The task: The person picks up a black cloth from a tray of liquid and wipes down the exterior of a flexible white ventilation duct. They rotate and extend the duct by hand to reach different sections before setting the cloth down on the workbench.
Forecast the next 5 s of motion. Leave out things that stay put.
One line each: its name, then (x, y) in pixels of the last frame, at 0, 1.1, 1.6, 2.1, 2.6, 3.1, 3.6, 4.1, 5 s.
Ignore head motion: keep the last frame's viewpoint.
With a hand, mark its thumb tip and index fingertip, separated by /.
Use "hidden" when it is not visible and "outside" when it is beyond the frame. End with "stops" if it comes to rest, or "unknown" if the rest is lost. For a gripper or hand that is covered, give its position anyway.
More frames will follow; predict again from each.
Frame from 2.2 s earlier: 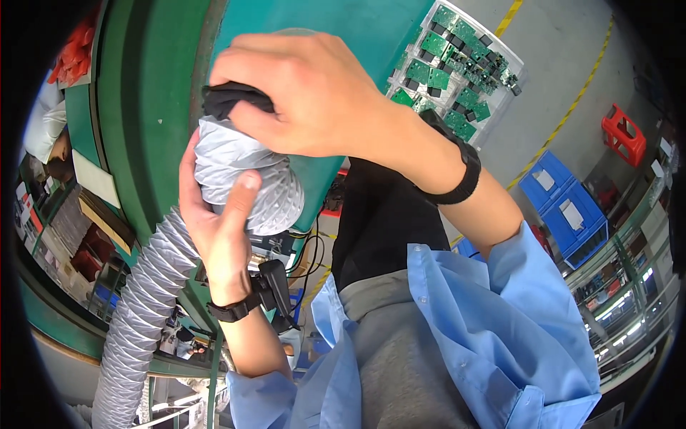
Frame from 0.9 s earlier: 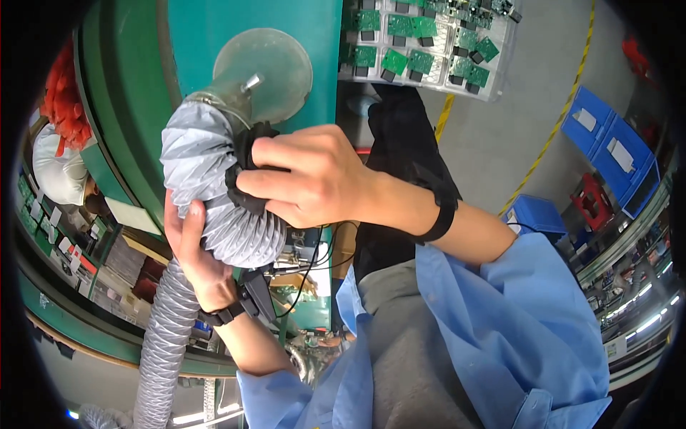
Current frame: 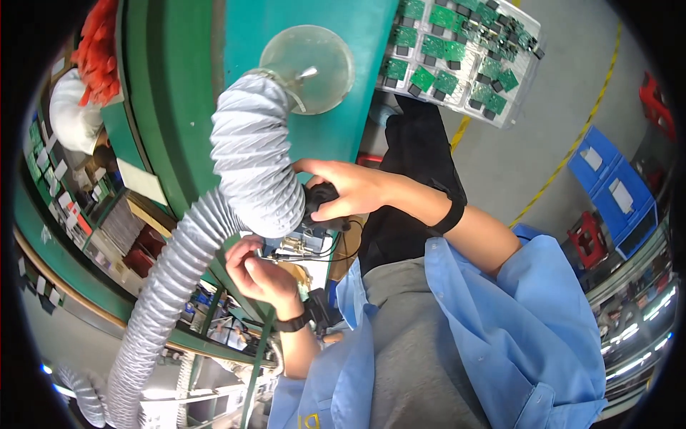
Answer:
black cloth: (320, 204) (189, 171) (275, 223) (275, 231) (219, 303) (247, 405) (290, 427) (326, 388) (250, 389)
flexible white ventilation duct: (236, 204) (162, 375) (177, 325) (171, 275) (161, 304) (160, 337) (182, 357) (187, 337) (171, 334)
left hand: (255, 262)/(226, 235) (192, 407)/(125, 333) (176, 348)/(140, 315) (224, 274)/(219, 228) (219, 320)/(200, 267) (215, 364)/(191, 304) (233, 376)/(211, 322) (247, 359)/(234, 305) (283, 352)/(226, 317)
right hand: (315, 218)/(287, 172) (202, 192)/(125, 113) (289, 221)/(211, 210) (263, 237)/(230, 220) (209, 305)/(185, 285) (249, 400)/(234, 413) (285, 427)/outside (321, 384)/(302, 394) (257, 386)/(243, 399)

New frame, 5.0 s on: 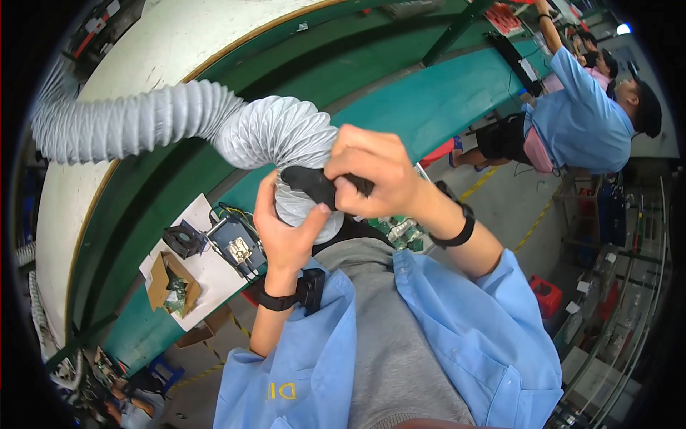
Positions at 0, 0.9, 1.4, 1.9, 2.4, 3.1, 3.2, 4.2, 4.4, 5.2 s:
black cloth: (319, 184) (343, 129) (344, 97) (346, 110) (325, 105) (341, 128) (343, 133) (324, 129) (334, 125) (301, 65)
flexible white ventilation duct: (230, 127) (216, 146) (245, 115) (257, 104) (251, 105) (224, 125) (225, 128) (232, 119) (234, 117) (223, 88)
left hand: (327, 207)/(289, 168) (292, 191)/(233, 169) (302, 194)/(245, 127) (300, 183)/(253, 122) (300, 187)/(274, 128) (306, 183)/(267, 144) (304, 180)/(264, 143) (312, 164)/(275, 121) (312, 168)/(280, 122) (295, 116)/(271, 91)
right hand: (339, 182)/(330, 174) (336, 160)/(328, 118) (361, 101)/(336, 90) (333, 118)/(330, 95) (320, 113)/(311, 96) (331, 133)/(329, 120) (334, 138)/(330, 126) (345, 163)/(324, 152) (340, 153)/(322, 135) (295, 97)/(295, 88)

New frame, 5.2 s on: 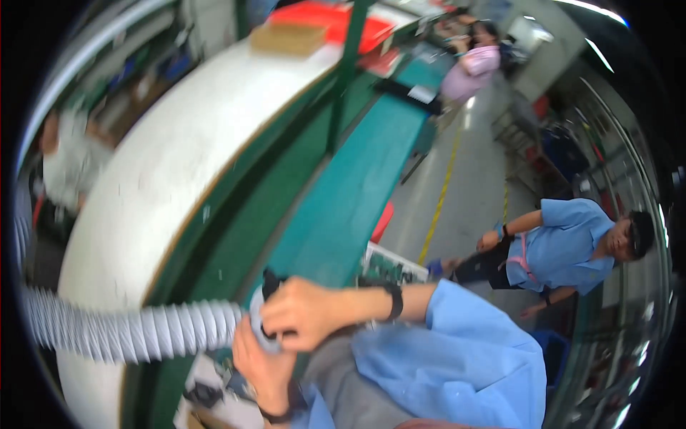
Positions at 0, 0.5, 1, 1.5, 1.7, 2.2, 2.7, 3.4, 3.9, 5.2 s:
black cloth: (272, 287) (298, 296) (303, 297) (305, 315) (309, 313) (325, 303) (324, 303) (321, 266) (339, 255) (291, 377)
flexible white ventilation duct: (204, 326) (200, 307) (225, 305) (233, 307) (241, 310) (245, 312) (245, 316) (230, 302) (233, 300) (159, 361)
left hand: (288, 328)/(251, 312) (302, 309)/(266, 291) (303, 317)/(268, 299) (303, 324)/(270, 304) (304, 326)/(271, 305) (304, 328)/(273, 307) (310, 329)/(278, 310) (307, 327)/(273, 320) (275, 313)/(269, 295) (230, 355)/(203, 297)
right hand: (288, 331)/(283, 323) (299, 310)/(297, 301) (304, 305)/(298, 304) (309, 311)/(302, 310) (303, 305)/(297, 305) (312, 301)/(309, 296) (313, 306)/(311, 299) (309, 275)/(311, 265) (325, 258)/(326, 253) (293, 385)/(281, 372)

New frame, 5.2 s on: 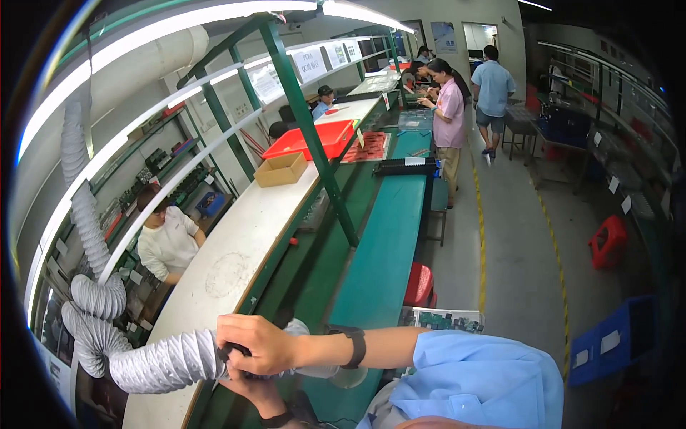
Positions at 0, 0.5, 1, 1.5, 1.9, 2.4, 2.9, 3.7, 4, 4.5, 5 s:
black cloth: (234, 351) (294, 354) (253, 359) (304, 351) (314, 357) (287, 378) (329, 374) (329, 366) (325, 365) (304, 357) (175, 382)
flexible white ventilation duct: (188, 359) (214, 353) (211, 364) (228, 378) (240, 385) (225, 381) (233, 375) (222, 367) (215, 377) (212, 387) (197, 404)
left hand: (225, 361)/(220, 338) (205, 372)/(221, 335) (233, 375)/(245, 348) (216, 400)/(235, 359) (222, 414)/(239, 361) (273, 401)/(272, 366) (300, 392)/(296, 377) (186, 383)/(171, 379) (176, 401)/(161, 404) (172, 415)/(158, 414) (185, 407)/(161, 418)
right hand: (235, 356)/(228, 345) (296, 353)/(293, 348) (249, 359)/(241, 354) (317, 367)/(306, 361) (316, 360)/(307, 350) (279, 374)/(270, 372) (328, 374)/(321, 373) (329, 363)/(322, 363) (324, 362)/(317, 361) (299, 352)/(294, 351) (180, 380)/(156, 365)

